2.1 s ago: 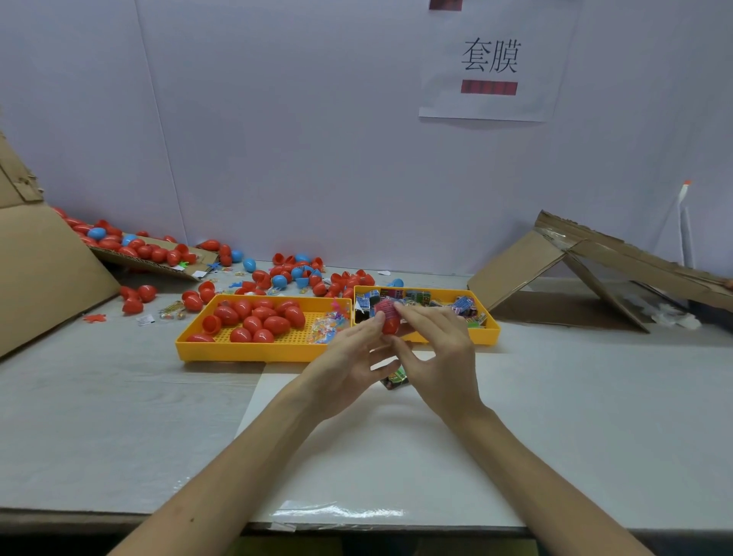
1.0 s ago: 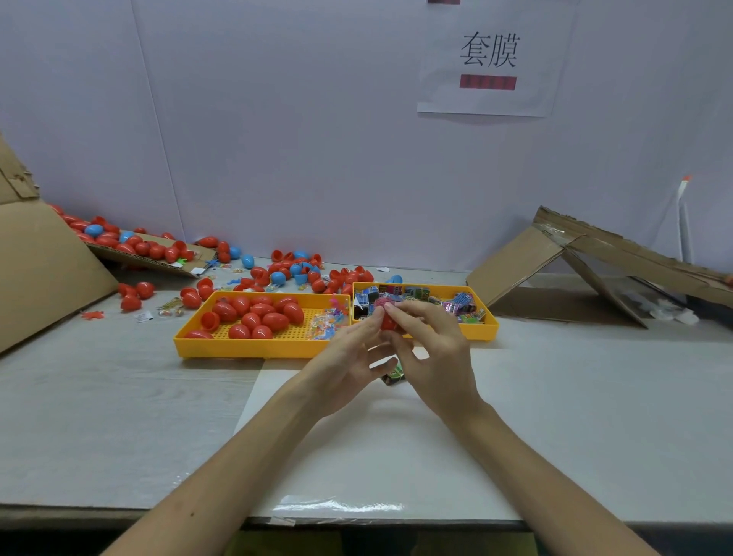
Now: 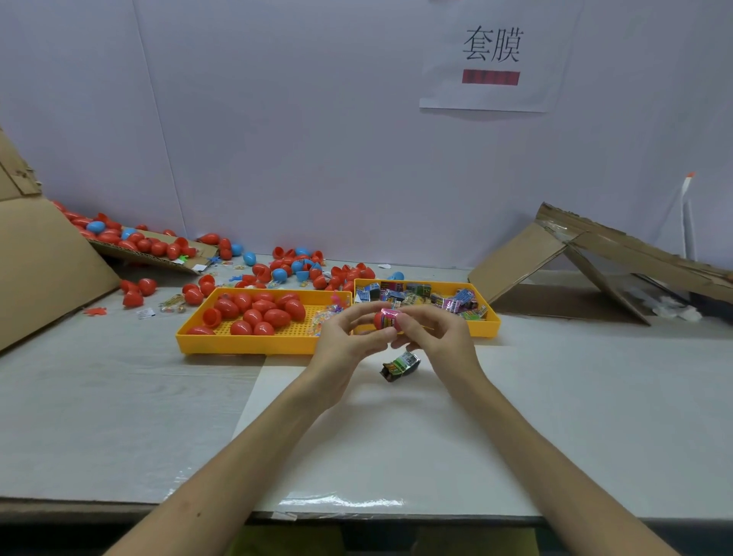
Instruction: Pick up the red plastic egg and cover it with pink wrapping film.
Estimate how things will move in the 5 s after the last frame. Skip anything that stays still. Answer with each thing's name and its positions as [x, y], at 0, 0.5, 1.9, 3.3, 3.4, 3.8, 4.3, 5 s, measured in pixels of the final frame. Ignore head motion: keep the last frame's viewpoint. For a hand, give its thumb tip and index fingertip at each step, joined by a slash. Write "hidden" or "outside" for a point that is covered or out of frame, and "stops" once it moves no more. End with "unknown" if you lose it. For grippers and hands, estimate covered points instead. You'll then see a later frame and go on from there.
left hand: [398, 327]/[392, 304] [387, 321]/[383, 305] [382, 315]/[383, 313] [384, 311]/[383, 306] [381, 314]/[380, 308] [389, 308]/[388, 290] [387, 314]/[387, 301] [383, 314]/[383, 301]
right hand: [399, 313]/[393, 310] [405, 310]/[395, 303] [405, 316]/[398, 303] [404, 319]/[400, 299] [403, 318]/[401, 296] [409, 310]/[398, 305] [409, 314]/[398, 318] [405, 318]/[404, 298]

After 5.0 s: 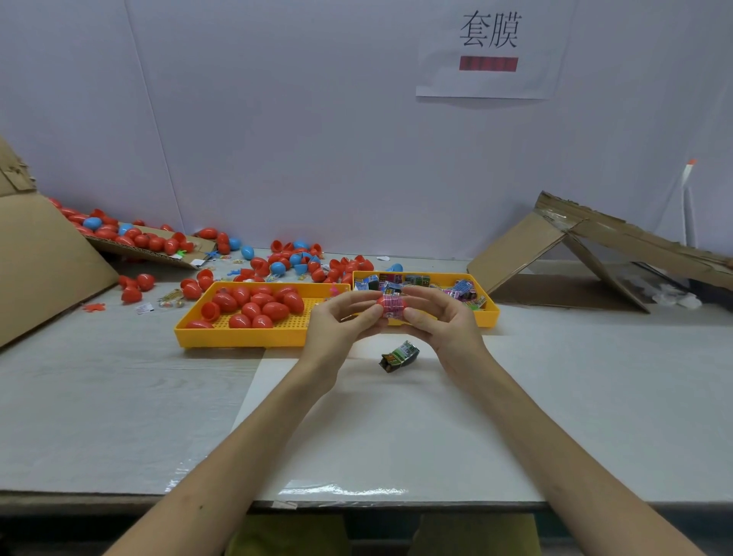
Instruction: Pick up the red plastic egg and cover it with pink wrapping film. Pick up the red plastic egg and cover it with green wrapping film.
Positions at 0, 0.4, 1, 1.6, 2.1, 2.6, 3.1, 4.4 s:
red plastic egg: [391, 306] [392, 309] [553, 181] hidden hidden hidden hidden hidden
pink wrapping film: [392, 306] [393, 309] [554, 179] hidden hidden hidden hidden hidden
green wrapping film: hidden hidden hidden hidden [398, 345] [418, 313] [401, 327] [395, 329]
left hand: [381, 305]/[381, 292] [385, 309]/[384, 290] [396, 360]/[409, 352] [396, 354]/[394, 332] [394, 356]/[394, 338] [396, 352]/[398, 326] [393, 325]/[399, 325] [386, 330]/[384, 329]
right hand: [403, 309]/[402, 289] [403, 303]/[398, 295] [531, 188]/[526, 197] [392, 349]/[410, 346] [404, 345]/[411, 345] [427, 314]/[432, 316] [404, 321]/[406, 314] [399, 320]/[397, 328]

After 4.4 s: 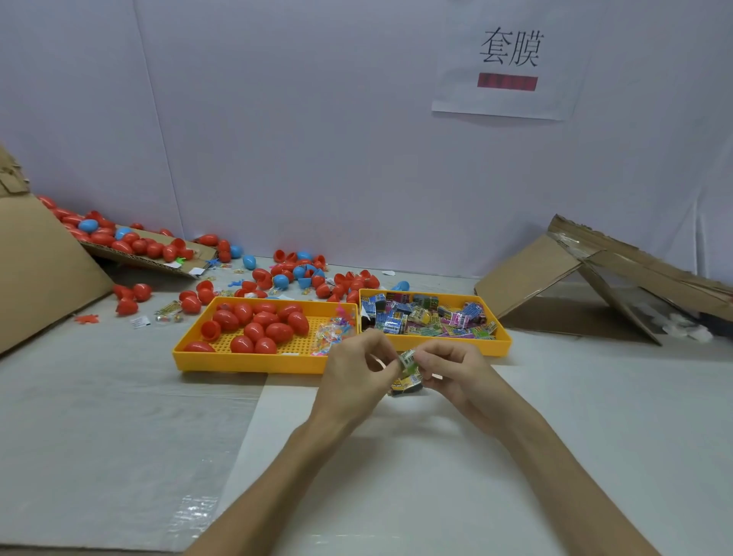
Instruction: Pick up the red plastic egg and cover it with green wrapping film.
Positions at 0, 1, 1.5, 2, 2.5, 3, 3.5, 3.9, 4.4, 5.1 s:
red plastic egg: [266, 346] [266, 346] [292, 342] [320, 338] [353, 333] [383, 331] [390, 334] [390, 334] [391, 347] [397, 354]
green wrapping film: [408, 363] [407, 361] [421, 346] [421, 346] [415, 337] [411, 337] [412, 337] [414, 337] [412, 343] [417, 350]
left hand: [398, 362]/[396, 363] [397, 355]/[396, 352] [315, 331]/[313, 307] [283, 320]/[285, 297] [343, 304]/[373, 330] [393, 340]/[381, 313] [391, 333]/[387, 312] [391, 334]/[392, 315] [400, 347]/[407, 329] [406, 355]/[410, 339]
right hand: [414, 355]/[410, 363] [414, 352]/[416, 363] [425, 347]/[435, 348] [426, 348]/[433, 350] [429, 350]/[415, 326] [428, 349]/[413, 333] [431, 346]/[411, 332] [432, 345]/[416, 336] [428, 347]/[413, 342] [427, 339]/[420, 331]

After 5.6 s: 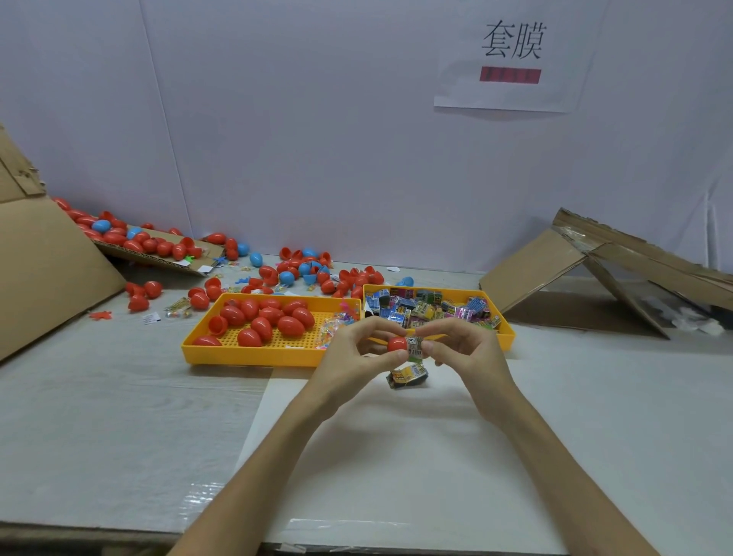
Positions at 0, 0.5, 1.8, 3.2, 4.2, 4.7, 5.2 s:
green wrapping film: [415, 347] [412, 346] [397, 318] stops
left hand: [409, 351]/[407, 333] [408, 349]/[401, 334] [387, 326]/[392, 317] [400, 334]/[408, 328] [401, 332]/[415, 333] [401, 322]/[421, 327] [401, 320]/[423, 329]
right hand: [422, 343]/[418, 332] [415, 345]/[414, 338] [405, 346]/[417, 331] [411, 342]/[412, 323] [410, 344]/[413, 328] [406, 348]/[414, 322] [407, 343]/[414, 315]

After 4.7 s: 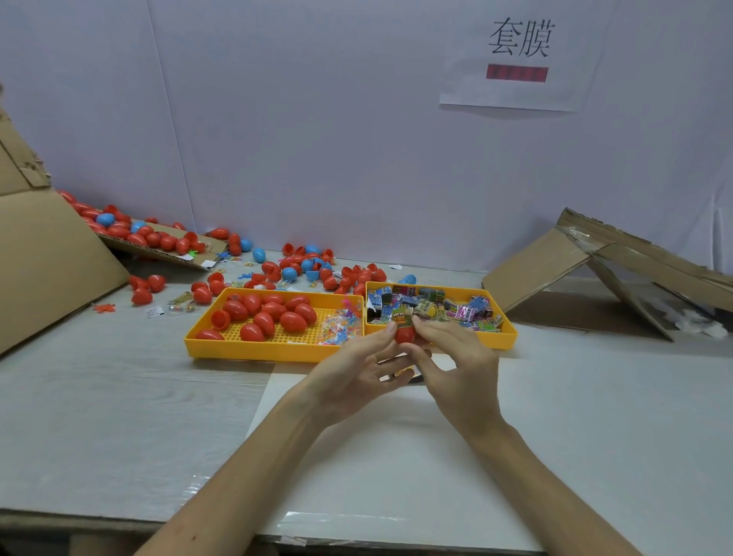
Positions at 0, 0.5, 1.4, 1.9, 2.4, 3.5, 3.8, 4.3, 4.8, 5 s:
green wrapping film: [403, 320] [403, 317] [399, 328] [400, 331] [403, 331] [409, 335] [410, 336] [405, 330] stops
left hand: [404, 319]/[424, 325] [403, 317]/[426, 326] [393, 312]/[413, 320] [397, 326]/[411, 319] [398, 329]/[405, 318] [406, 343]/[407, 322] [410, 350]/[410, 323] [409, 347]/[405, 324] [408, 341]/[404, 321] [408, 341]/[403, 324]
right hand: [408, 345]/[417, 319] [410, 340]/[417, 312] [412, 343]/[408, 320] [407, 341]/[409, 317] [416, 331]/[410, 314] [415, 330]/[419, 322] [420, 332]/[419, 329] [416, 334]/[415, 328] [417, 337]/[416, 338] [415, 338]/[417, 338]

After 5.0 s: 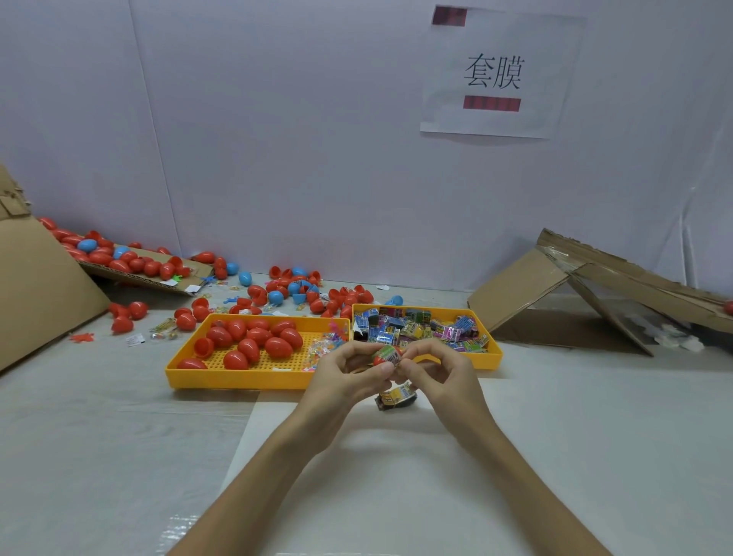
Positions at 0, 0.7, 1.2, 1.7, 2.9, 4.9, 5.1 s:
red plastic egg: [386, 359] [392, 363] [398, 358] [399, 359] [468, 291] [442, 271] [422, 291]
green wrapping film: [388, 355] [395, 359] [397, 357] [399, 358] [468, 291] [439, 271] [417, 290]
stack of wrapping films: [396, 397] [396, 397] [396, 397] [396, 397] [400, 390] stops
left hand: [394, 366]/[389, 348] [400, 370]/[393, 349] [395, 360]/[397, 340] [393, 356]/[390, 337] [389, 391]/[394, 376] [400, 349]/[402, 346] [395, 392]/[395, 383]
right hand: [401, 362]/[403, 362] [406, 357]/[405, 365] [406, 354]/[401, 345] [404, 354]/[398, 339] [406, 356]/[402, 357] [442, 271]/[446, 266] [426, 290]/[422, 289]

